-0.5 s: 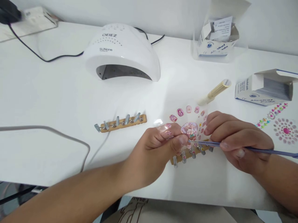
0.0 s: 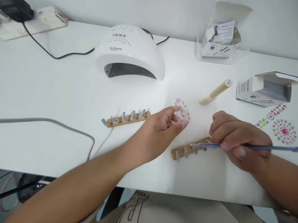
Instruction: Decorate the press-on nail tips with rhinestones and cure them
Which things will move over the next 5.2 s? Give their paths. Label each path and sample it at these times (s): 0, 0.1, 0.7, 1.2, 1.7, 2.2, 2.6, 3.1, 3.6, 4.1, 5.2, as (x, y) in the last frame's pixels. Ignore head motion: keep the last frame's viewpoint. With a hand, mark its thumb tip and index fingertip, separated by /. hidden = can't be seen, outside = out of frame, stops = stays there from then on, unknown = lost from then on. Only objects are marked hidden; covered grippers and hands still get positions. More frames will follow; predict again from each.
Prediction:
clear sheet of pink nail stickers and gems: (183, 112) (181, 106) stops
blue tweezers: (247, 147) (249, 138) (233, 152) (224, 158) (217, 169) (215, 167) (214, 167) (214, 167) (217, 167) (217, 175) hidden
left hand: (185, 122)/(182, 118) (177, 121)/(165, 93) (174, 163)/(180, 163) (175, 164)/(178, 150) (176, 162)/(177, 151) (175, 159)/(175, 155) (176, 159)/(175, 154) (176, 160)/(174, 154) (176, 159)/(175, 154) (176, 159)/(175, 155) (161, 163)/(172, 162)
right hand: (232, 153)/(223, 155) (231, 142)/(224, 149) (214, 164)/(218, 166) (210, 166)/(211, 167) (204, 176)/(204, 173) (202, 174)/(204, 171) (204, 166)/(205, 169) (205, 166)/(207, 171) (204, 165)/(206, 169) (201, 172)/(204, 175) unknown

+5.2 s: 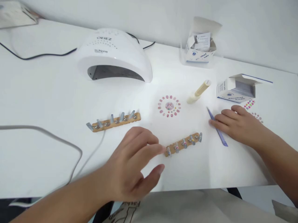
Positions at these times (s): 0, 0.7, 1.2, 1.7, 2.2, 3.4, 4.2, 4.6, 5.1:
wooden holder with nail tips: (182, 144) (181, 140) (183, 137) (183, 139) (183, 137) stops
gold polish cap with brush: (203, 89) (202, 88) (215, 74) (203, 76) (233, 70) (180, 123) (180, 121) (180, 124) (188, 124)
left hand: (153, 158)/(163, 154) (162, 147)/(162, 145) (163, 141)/(165, 139) (162, 142)/(164, 140) (163, 140)/(165, 137) (166, 140)/(166, 139) stops

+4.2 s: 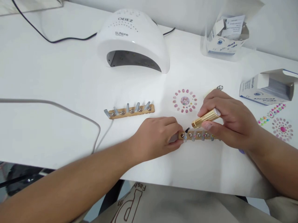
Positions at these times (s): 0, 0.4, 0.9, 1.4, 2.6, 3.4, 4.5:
cream gel polish bottle: (214, 92) (214, 92) (214, 92) (214, 92) (210, 115) (205, 116) (182, 119)
gold polish cap with brush: (206, 118) (205, 121) (217, 123) (280, 73) hidden (249, 108) (228, 118)
left hand: (179, 136)/(178, 135) (178, 136)/(178, 135) (178, 136)/(178, 134) (179, 115)/(179, 102) (196, 120)/(199, 122) (193, 122)/(193, 123) (175, 125)/(176, 127)
right hand: (200, 128)/(200, 124) (199, 131)/(199, 128) (212, 127)/(211, 125) (269, 80)/(267, 76) unknown

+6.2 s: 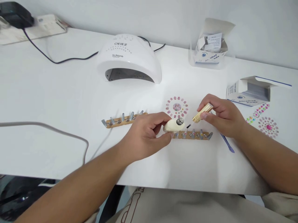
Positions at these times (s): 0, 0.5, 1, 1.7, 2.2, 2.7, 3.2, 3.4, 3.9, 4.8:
cream gel polish bottle: (174, 125) (175, 126) (178, 128) (178, 129) (180, 129) (176, 125) stops
gold polish cap with brush: (203, 113) (207, 110) (246, 116) (204, 124) (224, 117) (221, 120) (208, 117) (211, 116) (210, 113) (209, 111)
right hand: (199, 114)/(199, 115) (203, 110)/(202, 112) (240, 122)/(227, 112) (198, 132)/(196, 127) (213, 122)/(213, 118) (216, 119)/(215, 121) (205, 117)/(205, 120) (207, 115)/(206, 118) (208, 112)/(207, 116) (206, 110)/(206, 114)

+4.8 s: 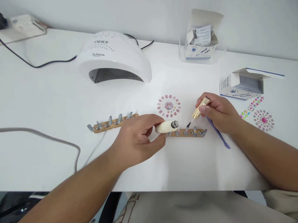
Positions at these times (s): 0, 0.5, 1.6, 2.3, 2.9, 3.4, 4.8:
cream gel polish bottle: (167, 127) (167, 127) (172, 132) (170, 130) (171, 129) (169, 127) (163, 127)
gold polish cap with brush: (201, 108) (202, 108) (237, 113) (197, 126) (204, 122) (238, 103) (215, 117)
left hand: (161, 132)/(164, 131) (160, 131)/(163, 131) (163, 137)/(169, 137) (163, 135)/(166, 134) (161, 135)/(166, 133) (164, 133)/(167, 131) (162, 132)/(172, 124)
right hand: (198, 107)/(198, 111) (200, 109)/(198, 111) (241, 115)/(225, 112) (188, 135)/(188, 128) (195, 130)/(193, 124) (241, 100)/(227, 102) (211, 120)/(212, 121)

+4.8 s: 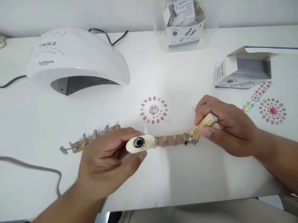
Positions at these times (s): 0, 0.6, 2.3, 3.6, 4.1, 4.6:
cream gel polish bottle: (140, 144) (141, 145) (153, 141) (151, 143) (149, 144) (148, 142)
gold polish cap with brush: (204, 126) (200, 118) hidden hidden hidden (225, 116)
left hand: (142, 148)/(148, 141) (141, 150)/(148, 141) (148, 150)/(152, 147) (142, 153)/(147, 150) (142, 154)/(147, 151) (143, 149)/(148, 146)
right hand: (199, 130)/(201, 131) (196, 120)/(198, 125) unknown

